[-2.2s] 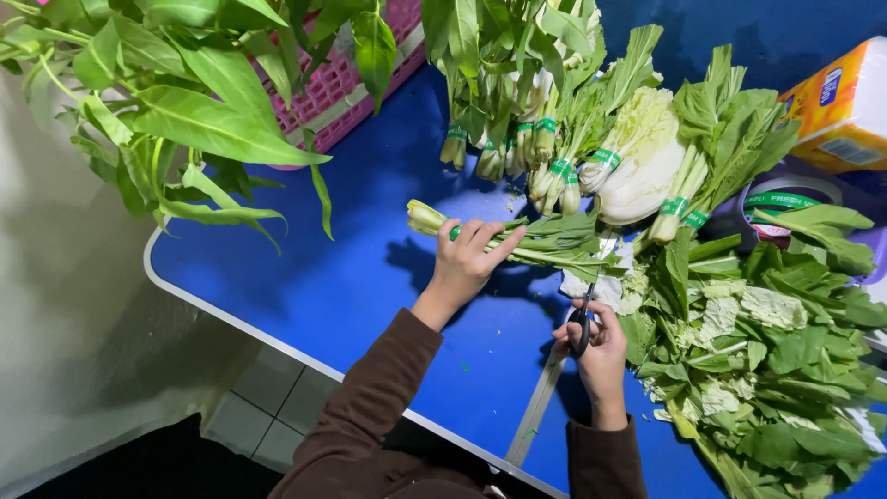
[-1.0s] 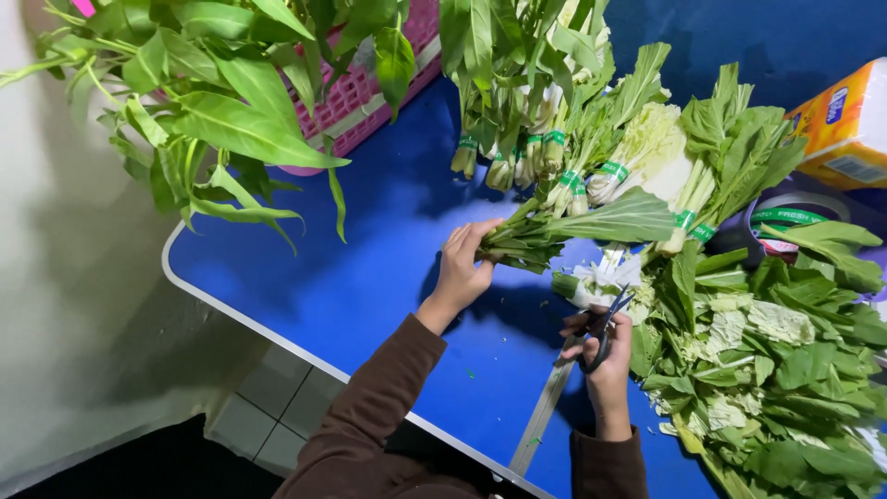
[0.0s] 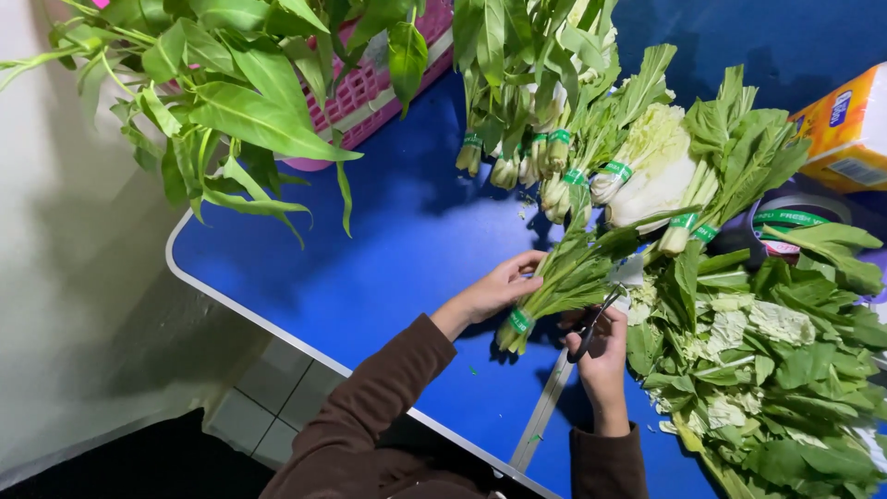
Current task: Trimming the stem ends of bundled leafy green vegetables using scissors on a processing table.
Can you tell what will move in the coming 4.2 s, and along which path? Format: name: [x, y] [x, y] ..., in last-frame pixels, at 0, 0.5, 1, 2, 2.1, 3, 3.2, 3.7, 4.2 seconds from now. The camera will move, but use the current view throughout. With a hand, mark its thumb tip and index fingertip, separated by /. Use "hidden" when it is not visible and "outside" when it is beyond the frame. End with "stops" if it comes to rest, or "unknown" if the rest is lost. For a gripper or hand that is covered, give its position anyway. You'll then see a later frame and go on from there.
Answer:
black-handled scissors: [595, 320] [558, 326] [559, 326] [570, 333] [578, 326] [593, 318] [595, 316] [599, 315] [589, 314]
taped bundle of leafy greens: [565, 274] [569, 260] [569, 268] [578, 270] [579, 269] [592, 262] stops
left hand: [544, 280]/[554, 258] [546, 292]/[548, 246] [544, 284]/[551, 266] [548, 306]/[563, 267] [550, 309]/[564, 268] [564, 328]/[574, 269] [567, 330]/[573, 271] [563, 306]/[562, 265] [578, 315]/[556, 288]
right hand: [569, 334]/[595, 306] [536, 343]/[567, 307] [538, 337]/[569, 307] [553, 337]/[581, 306] [561, 330]/[590, 305] [577, 308]/[610, 297] [577, 308]/[609, 300] [579, 309]/[608, 302] [572, 312]/[601, 300]

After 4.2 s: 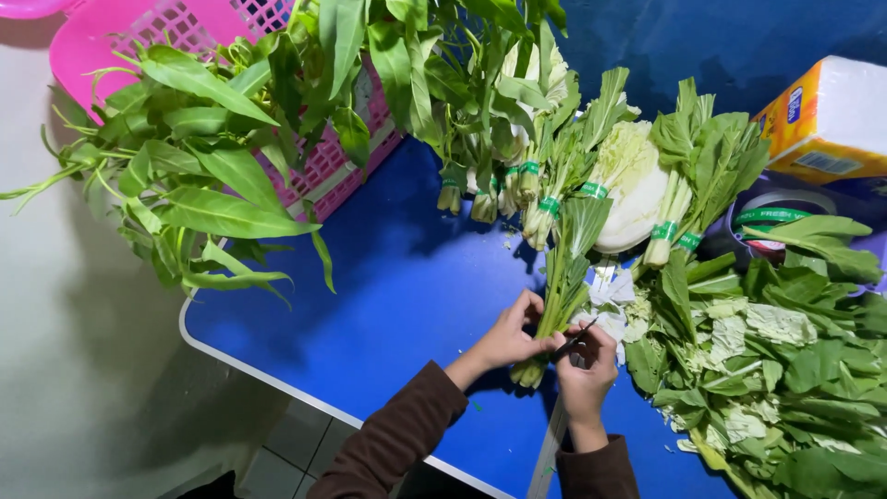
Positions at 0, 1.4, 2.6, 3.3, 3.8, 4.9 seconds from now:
black-handled scissors: [574, 340] [607, 341] [625, 344] [580, 347] [572, 355] [610, 359]
taped bundle of leafy greens: [564, 284] [581, 302] [588, 305] [573, 311] [560, 312] [567, 314]
left hand: [560, 342]/[539, 317] [549, 344]/[560, 332] [584, 338]/[586, 341] [559, 319]/[557, 302] [538, 302]/[534, 298] [529, 282]/[526, 287]
right hand: [557, 340]/[583, 324] [572, 342]/[605, 331] [598, 334]/[632, 331] [560, 357]/[590, 329] [609, 367]/[543, 354] [619, 360]/[609, 344]

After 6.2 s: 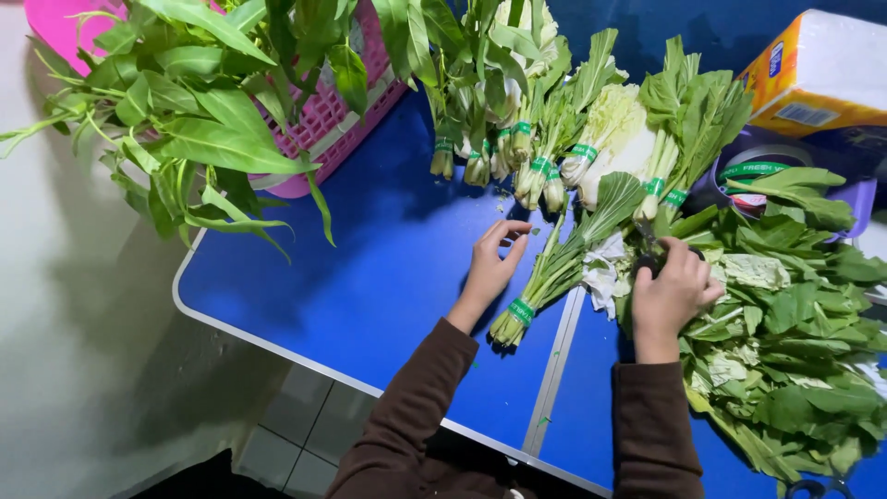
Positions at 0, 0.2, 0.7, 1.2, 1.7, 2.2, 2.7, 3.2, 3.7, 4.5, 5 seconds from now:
black-handled scissors: [647, 252] [718, 269] [726, 281] [696, 281] [676, 277] [656, 278] [628, 275] [646, 274] [589, 281] [565, 284] [562, 282]
taped bundle of leafy greens: [561, 266] [561, 266] [561, 266] [559, 263] [556, 261] [559, 256] [561, 258] [567, 232] [559, 216] stops
left hand: [526, 238]/[532, 228] [523, 238]/[531, 233] [527, 241]/[536, 233] [545, 264]/[540, 253] [537, 266]/[539, 245] [568, 276]/[553, 237] [557, 287]/[536, 264] [541, 265]/[534, 215] [534, 257]/[521, 208] [535, 258]/[515, 231] [526, 245]/[523, 232]
right hand: [647, 275]/[664, 245] [695, 261]/[736, 258] [682, 275]/[724, 274] [678, 271]/[722, 269] [662, 269]/[683, 263] [629, 274]/[673, 260] [609, 272]/[639, 249] [618, 282]/[665, 254] [566, 293]/[599, 264] [546, 292]/[576, 259] [545, 295]/[568, 265]

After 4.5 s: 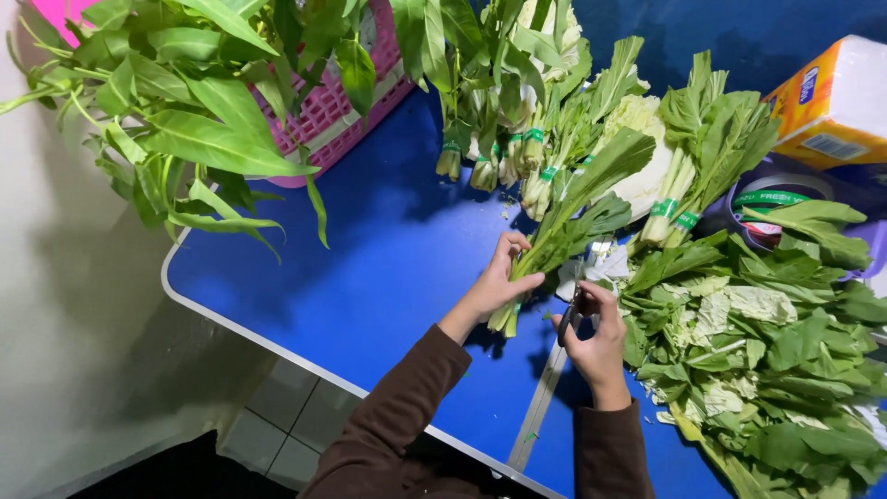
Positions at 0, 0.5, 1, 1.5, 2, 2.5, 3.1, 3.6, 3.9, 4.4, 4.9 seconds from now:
black-handled scissors: [571, 306] [569, 304] [564, 303] [566, 300] [551, 307] [626, 304] [650, 313] [651, 312] [652, 311] [658, 308] [649, 312]
taped bundle of leafy greens: [565, 229] [569, 230] [565, 231] [562, 225] [550, 222] [565, 245] [581, 224] [604, 117] [592, 114] stops
small taped napa cabbage bundle: [626, 122] [626, 122] [626, 122] [626, 122] [626, 122] [626, 122] [626, 122] [626, 122] [626, 122] [642, 142] [640, 145]
left hand: [542, 275]/[523, 245] [534, 260]/[532, 246] [536, 270]/[533, 249] [536, 263]/[537, 248] [525, 256]/[524, 240] [541, 277]/[547, 249] [547, 272]/[559, 222] [659, 168]/[671, 115] [711, 216]/[706, 177] [643, 154]/[647, 145] [611, 162]/[617, 136]
right hand: [551, 313]/[585, 281] [549, 315]/[576, 286] [546, 313]/[572, 285] [549, 308]/[574, 279] [537, 313]/[556, 284] [611, 296]/[648, 288] [632, 299]/[675, 301] [632, 301]/[671, 300] [634, 300]/[673, 299] [638, 300]/[676, 299] [632, 300]/[669, 296]

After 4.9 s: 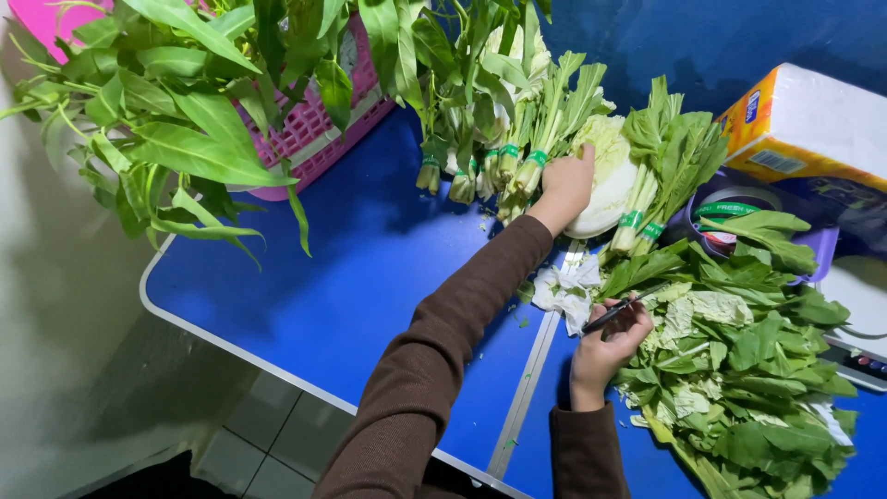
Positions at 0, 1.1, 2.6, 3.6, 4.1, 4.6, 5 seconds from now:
black-handled scissors: [614, 313] [612, 309] [561, 294] [560, 299] [571, 300] [579, 302] [582, 303]
small taped napa cabbage bundle: [593, 155] [617, 116] [541, 234] [538, 233] [547, 241] stops
left hand: [578, 175]/[583, 152] [581, 182]/[563, 123] [545, 294]/[533, 267] [543, 298]/[533, 270] stops
right hand: [598, 303]/[632, 298] [591, 305]/[626, 298] [547, 300]/[575, 284] [548, 300]/[573, 287] [559, 302]/[584, 289] [566, 301]/[594, 288] [569, 301]/[594, 288]

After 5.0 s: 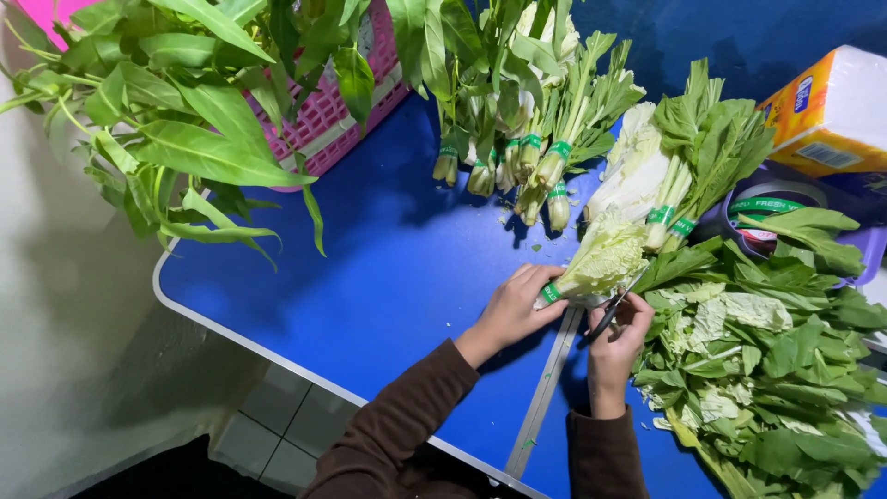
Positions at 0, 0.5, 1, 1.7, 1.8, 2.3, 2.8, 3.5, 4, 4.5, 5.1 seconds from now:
small taped napa cabbage bundle: [596, 263] [595, 263] [594, 263] [585, 259] [582, 258] [577, 259] [575, 265] [566, 263] stops
left hand: [565, 304]/[563, 273] [561, 304]/[562, 274] [553, 296]/[560, 269] [523, 276]/[545, 254] [519, 275]/[543, 252] [512, 272]/[538, 251] [509, 273]/[537, 254] [501, 268]/[530, 251] [507, 259]/[528, 245] [503, 258]/[525, 245] [519, 269]/[529, 258]
right hand: [598, 306]/[625, 292] [606, 301]/[632, 289] [601, 304]/[626, 291] [586, 306]/[613, 291] [587, 304]/[613, 291] [587, 306]/[615, 291] [587, 306]/[619, 293] [592, 306]/[617, 295] [574, 303]/[617, 284] [576, 301]/[617, 284] [587, 309]/[610, 291]

